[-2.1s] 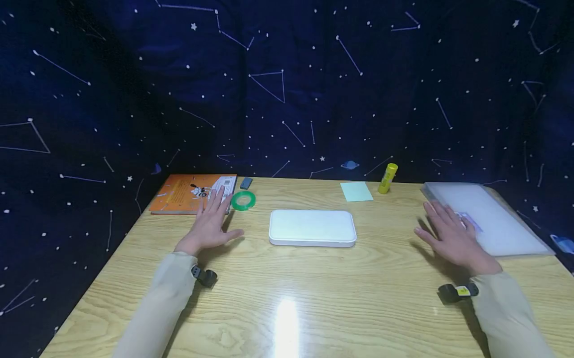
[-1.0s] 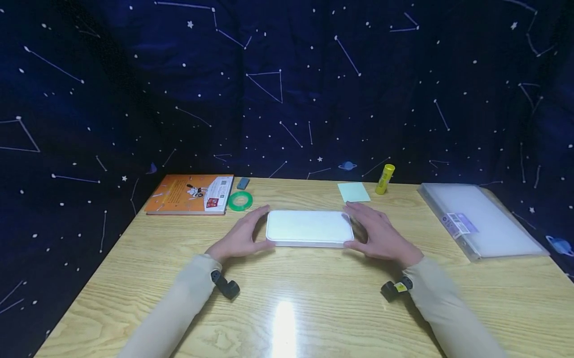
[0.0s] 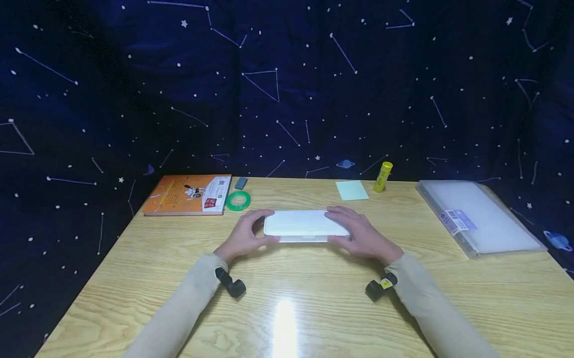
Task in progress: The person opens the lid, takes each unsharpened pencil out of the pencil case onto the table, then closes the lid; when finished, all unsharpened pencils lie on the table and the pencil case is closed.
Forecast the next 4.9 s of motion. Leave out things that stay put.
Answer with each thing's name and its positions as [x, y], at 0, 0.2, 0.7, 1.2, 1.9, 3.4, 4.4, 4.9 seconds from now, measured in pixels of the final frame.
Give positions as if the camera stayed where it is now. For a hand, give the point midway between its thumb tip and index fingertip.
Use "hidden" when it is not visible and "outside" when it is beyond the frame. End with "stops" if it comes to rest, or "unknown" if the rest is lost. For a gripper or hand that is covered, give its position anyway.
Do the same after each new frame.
white pencil case: [307, 226] [306, 223] [300, 220] [298, 219] [296, 219] [311, 214] stops
right hand: [332, 226] [331, 223] [320, 221] [319, 220] [318, 219] [322, 182] [339, 217] [342, 222]

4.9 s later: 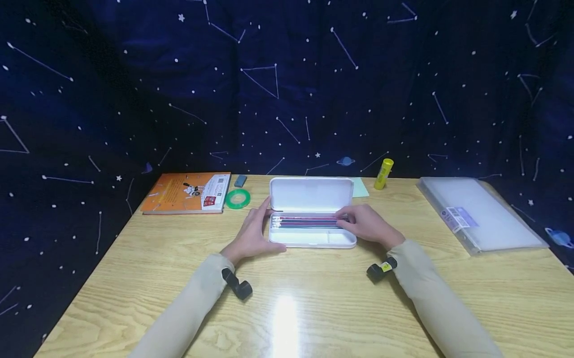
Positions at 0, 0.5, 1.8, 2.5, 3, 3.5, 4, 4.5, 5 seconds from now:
red unsharpened pencil: [310, 218] [311, 218] [380, 213] [389, 222] stops
dark blue unsharpened pencil: hidden hidden hidden hidden hidden hidden [312, 222] [312, 221] [349, 211]
right hand: [342, 220] [343, 221] [410, 214] [418, 221] [395, 216] [353, 219] [338, 223] [340, 220] [381, 215]

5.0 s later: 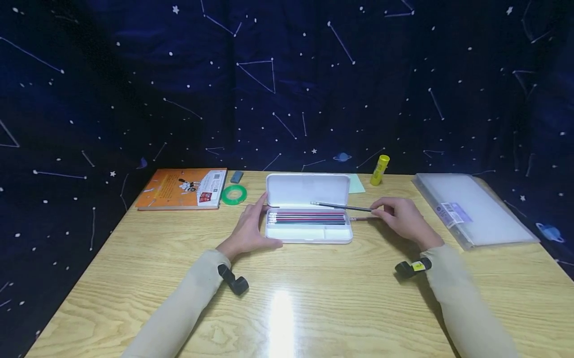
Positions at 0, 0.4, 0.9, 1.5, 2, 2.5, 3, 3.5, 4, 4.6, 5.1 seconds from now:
dark blue unsharpened pencil: [345, 207] [384, 213] [388, 222] stops
red unsharpened pencil: hidden hidden hidden hidden hidden hidden hidden [307, 217] [307, 216] [315, 217] [367, 216]
right hand: [377, 211] [414, 216] [421, 222] [414, 222] [396, 216] [353, 213] [337, 219] [336, 220] [336, 221] [349, 214] [398, 217]

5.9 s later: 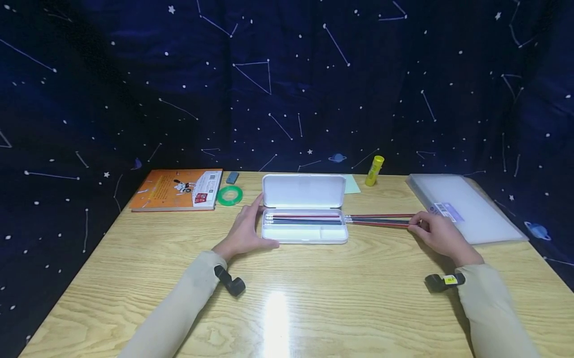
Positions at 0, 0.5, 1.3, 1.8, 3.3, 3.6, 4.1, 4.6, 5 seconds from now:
dark blue unsharpened pencil: hidden hidden [304, 221] [303, 221] [379, 214] [388, 219] [388, 231] stops
right hand: [414, 227] [400, 221] [340, 216] [335, 221] [415, 224] [425, 231] [426, 238] [417, 234] [405, 232]

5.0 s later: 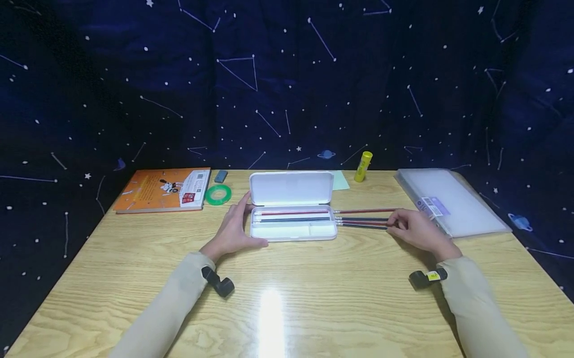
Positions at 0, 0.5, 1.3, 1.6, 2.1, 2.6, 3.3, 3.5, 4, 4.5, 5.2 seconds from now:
red unsharpened pencil: [291, 213] [291, 213] [291, 213] [292, 213] [291, 213] [305, 207] [369, 212] [371, 217] [372, 222] stops
right hand: [393, 228] [388, 221] [341, 210] [326, 212] [323, 213] [342, 207] [400, 216] [406, 219] [406, 220] [389, 215] [326, 213]

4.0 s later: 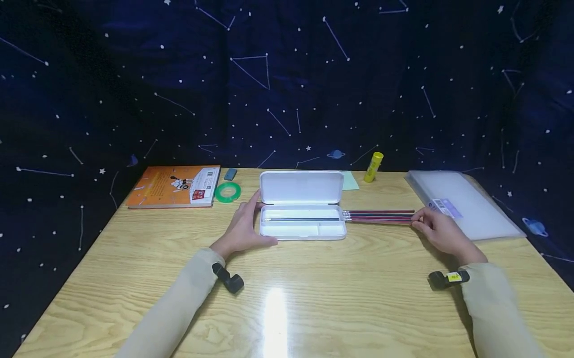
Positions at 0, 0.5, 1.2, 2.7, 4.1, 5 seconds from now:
dark blue unsharpened pencil: [301, 219] [301, 219] [302, 218] [302, 217] [374, 223] [384, 230]
right hand: [417, 222] [400, 216] [336, 213] [340, 223] [406, 225] [422, 232]

